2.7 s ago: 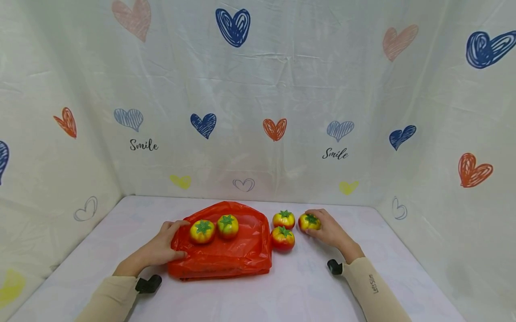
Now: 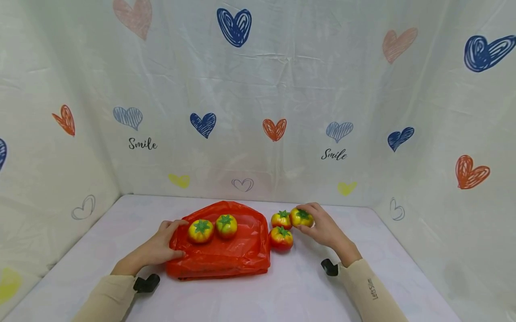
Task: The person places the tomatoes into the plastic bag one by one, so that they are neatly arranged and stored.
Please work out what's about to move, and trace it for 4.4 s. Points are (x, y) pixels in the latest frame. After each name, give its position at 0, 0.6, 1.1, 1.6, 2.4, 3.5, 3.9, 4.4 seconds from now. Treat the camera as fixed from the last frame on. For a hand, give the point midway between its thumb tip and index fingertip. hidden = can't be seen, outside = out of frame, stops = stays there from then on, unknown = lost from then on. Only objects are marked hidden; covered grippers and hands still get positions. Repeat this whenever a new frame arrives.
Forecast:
yellow-red tomato with green stem: (302, 219) (297, 220) (292, 222) (287, 222) (273, 217) (250, 219) (246, 221) (244, 224)
right hand: (295, 220) (290, 221) (284, 224) (280, 225) (264, 221) (241, 222) (237, 224) (236, 225)

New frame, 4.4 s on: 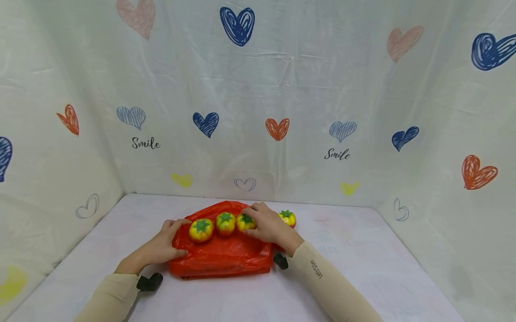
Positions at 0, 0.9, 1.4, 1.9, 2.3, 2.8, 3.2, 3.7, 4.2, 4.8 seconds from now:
right hand: (239, 225) (240, 229) (240, 228) (240, 227) (239, 226) (240, 226) (244, 228) (254, 229) (263, 232) (273, 232)

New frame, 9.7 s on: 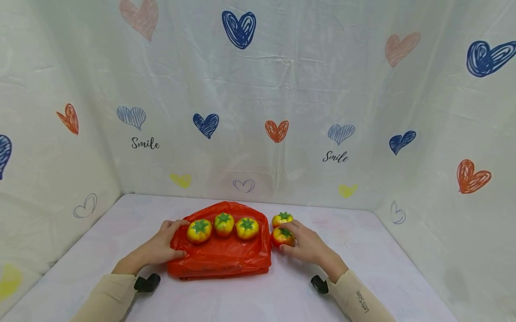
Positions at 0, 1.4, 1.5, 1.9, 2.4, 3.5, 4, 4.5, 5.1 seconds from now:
yellow-red tomato with green stem: (283, 238) (285, 231) (285, 231) (283, 230) (280, 229) (250, 231) (236, 234) (226, 235) (218, 239)
right hand: (277, 240) (280, 233) (279, 233) (277, 234) (273, 232) (242, 235) (228, 239) (216, 241) (209, 244)

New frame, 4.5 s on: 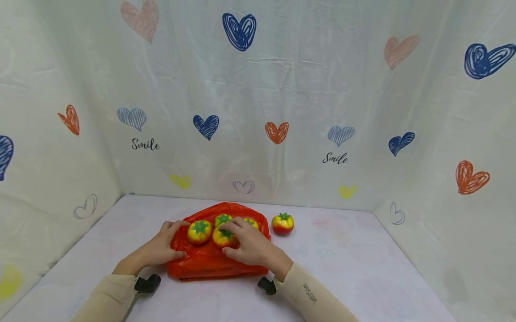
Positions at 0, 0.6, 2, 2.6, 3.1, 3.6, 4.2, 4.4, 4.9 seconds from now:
yellow-red tomato with green stem: (226, 236) (218, 240) (215, 245) stops
right hand: (216, 242) (209, 245) (207, 249) (205, 250) (206, 248) (211, 242) (217, 239) (223, 238) (239, 239)

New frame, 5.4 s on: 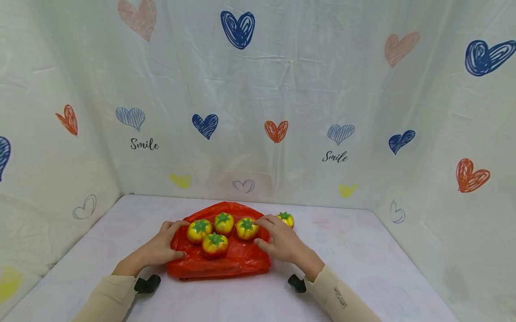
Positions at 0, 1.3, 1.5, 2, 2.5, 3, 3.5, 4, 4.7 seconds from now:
right hand: (252, 234) (275, 221) (277, 221) (277, 221) stops

